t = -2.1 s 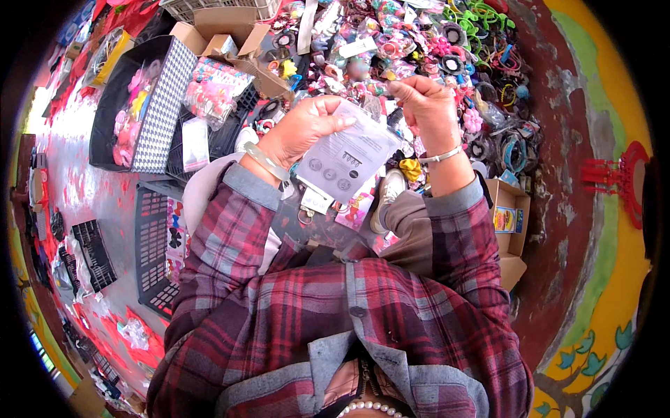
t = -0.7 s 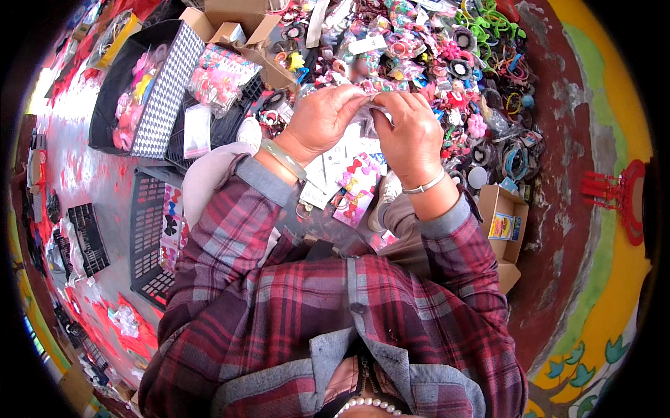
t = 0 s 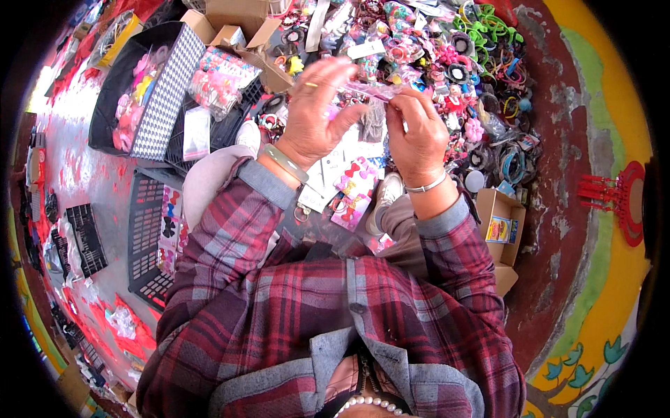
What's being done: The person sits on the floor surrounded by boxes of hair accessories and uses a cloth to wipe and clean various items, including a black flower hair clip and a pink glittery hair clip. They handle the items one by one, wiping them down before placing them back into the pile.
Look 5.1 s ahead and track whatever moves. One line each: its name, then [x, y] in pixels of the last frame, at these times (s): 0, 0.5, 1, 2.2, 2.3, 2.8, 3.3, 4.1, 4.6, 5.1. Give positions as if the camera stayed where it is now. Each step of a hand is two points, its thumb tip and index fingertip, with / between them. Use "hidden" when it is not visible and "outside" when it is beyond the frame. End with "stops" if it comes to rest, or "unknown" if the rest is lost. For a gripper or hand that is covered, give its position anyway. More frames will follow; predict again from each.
bagged card of glitter bow hair clips: [368, 93] [341, 79] [325, 73] [322, 79] [323, 79] [329, 71] [333, 65] [321, 69] [330, 69] [335, 78]
left hand: [358, 97]/[348, 66] [314, 61]/[342, 51] [307, 55]/[327, 47] [314, 63]/[325, 60] [313, 64]/[325, 61] [316, 70]/[326, 59] [326, 80]/[326, 63] [324, 73]/[325, 57] [331, 78]/[332, 62] [328, 68]/[335, 60]
right hand: [391, 106]/[394, 103] [375, 127]/[370, 115] [367, 123]/[355, 101] [367, 127]/[354, 104] [366, 128]/[353, 104] [368, 124]/[354, 94] [371, 121]/[358, 89] [370, 123]/[354, 94] [362, 133]/[348, 91] [358, 131]/[352, 89]

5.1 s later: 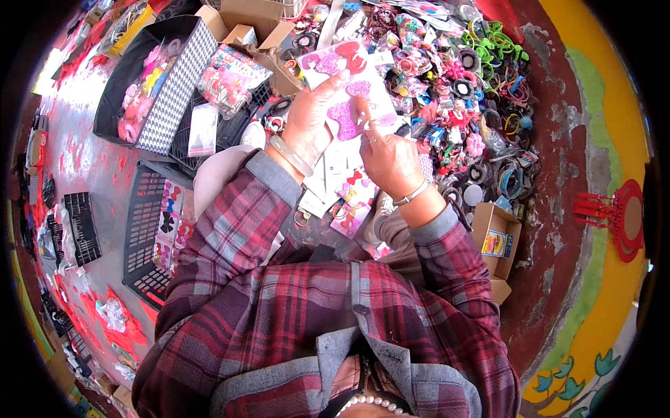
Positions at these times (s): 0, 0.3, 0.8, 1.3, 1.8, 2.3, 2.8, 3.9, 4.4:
left hand: [345, 76]/[351, 69] [335, 73]/[346, 71] [349, 82]/[359, 75] [344, 77]/[357, 73] [345, 81]/[355, 75] [336, 75]/[349, 72] [339, 80]/[353, 76] [323, 69]/[338, 66] [320, 72]/[334, 67]
right hand: [367, 140]/[366, 98] [367, 142]/[357, 100] [372, 134]/[367, 95] [370, 136]/[360, 101] [375, 135]/[377, 90] [373, 138]/[374, 94] [377, 133]/[366, 101] [385, 114]/[385, 118] [377, 121]/[390, 101]

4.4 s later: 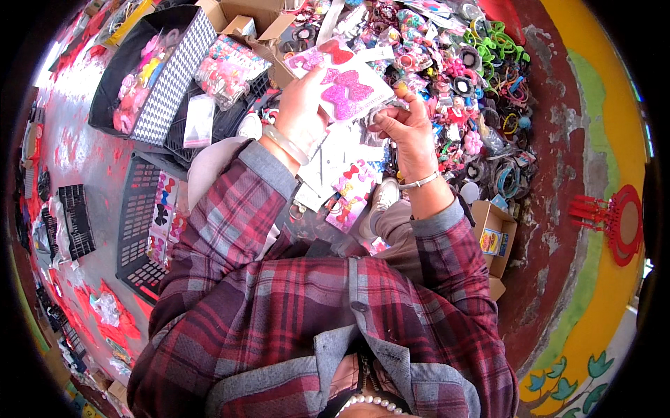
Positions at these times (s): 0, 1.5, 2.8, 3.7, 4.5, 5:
bagged card of glitter bow hair clips: [341, 79] [358, 140] [373, 109] [365, 91] [345, 89] [318, 79]
left hand: [322, 64]/[337, 60] [377, 100]/[380, 99] [330, 58]/[348, 66] [354, 93]/[364, 73] [343, 71]/[352, 63] [295, 63]/[305, 54]
right hand: [378, 115]/[392, 96] [388, 120]/[386, 120] [411, 105]/[407, 104] [412, 99]/[412, 84] [409, 88]/[395, 81] [375, 139]/[385, 125]

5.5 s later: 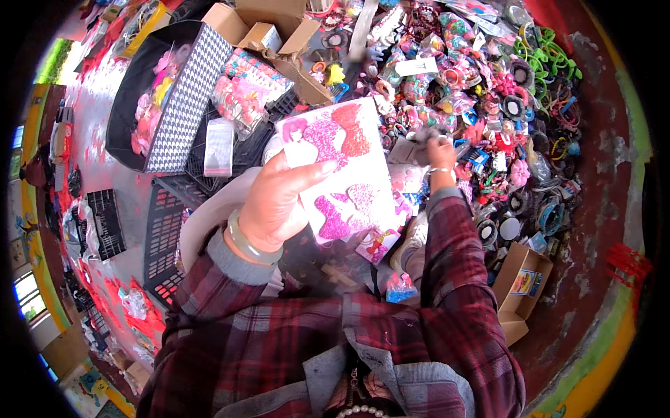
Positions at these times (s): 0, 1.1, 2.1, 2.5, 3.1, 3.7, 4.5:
bagged card of glitter bow hair clips: [337, 167] [383, 198] [384, 193] [372, 181] [388, 193] [377, 190] [374, 200]
gray wiping cloth: [423, 144] [402, 173] [455, 161] [332, 277] [435, 186] [334, 286] [349, 252]
left hand: [334, 164]/[347, 134] [394, 206]/[417, 189] [377, 181]/[401, 154] [371, 165]/[389, 140] [384, 185]/[405, 155] [374, 175]/[396, 145] [358, 188]/[389, 152]
right hand: [439, 141]/[439, 141] [429, 130]/[436, 141] [455, 126]/[455, 108] [394, 195]/[372, 173] [451, 153]/[443, 126] [398, 194]/[384, 171] [376, 179]/[385, 135]

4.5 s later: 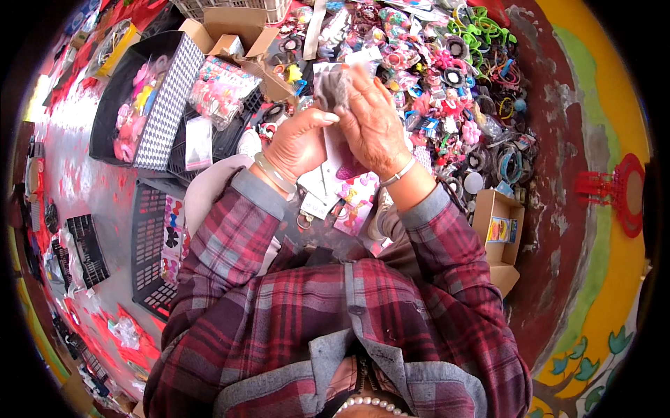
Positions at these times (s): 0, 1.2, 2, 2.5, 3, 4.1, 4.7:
bagged card of glitter bow hair clips: [341, 123] [315, 90] [313, 88] [321, 91] [347, 71] [324, 103] [336, 101]
gray wiping cloth: [335, 90] [311, 114] [310, 110] [388, 110] [384, 91] [323, 104] [316, 100]
left hand: [328, 113]/[345, 89] [275, 71]/[317, 64] [279, 71]/[310, 64] [280, 67]/[315, 54] [301, 73]/[317, 69] [292, 77]/[342, 70] [292, 89]/[328, 80]
right hand: [340, 112]/[340, 80] [322, 143]/[311, 118] [320, 146]/[308, 120] [406, 80]/[389, 73] [379, 101]/[381, 77] [325, 119]/[329, 85] [316, 138]/[309, 113]

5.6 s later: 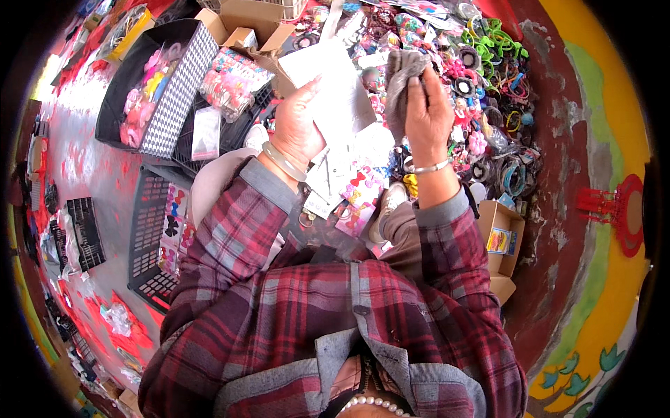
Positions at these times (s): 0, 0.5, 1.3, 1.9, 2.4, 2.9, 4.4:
bagged card of glitter bow hair clips: [327, 92] [316, 92] [312, 73] [346, 82] [364, 73] [315, 70] [291, 283]
gray wiping cloth: [400, 89] [354, 82] [348, 159] [384, 150] [389, 124] [389, 119] [354, 321]
left hand: [319, 76]/[337, 69] [299, 68]/[330, 59] [288, 63]/[315, 52] [296, 63]/[306, 59] [287, 57]/[306, 64] [296, 63]/[314, 49] [215, 259]/[227, 245]
right hand: [408, 82]/[417, 67] [352, 104]/[359, 80] [349, 112]/[337, 118] [384, 112]/[375, 114] [397, 106]/[397, 95] [390, 109]/[396, 89] [364, 296]/[354, 285]

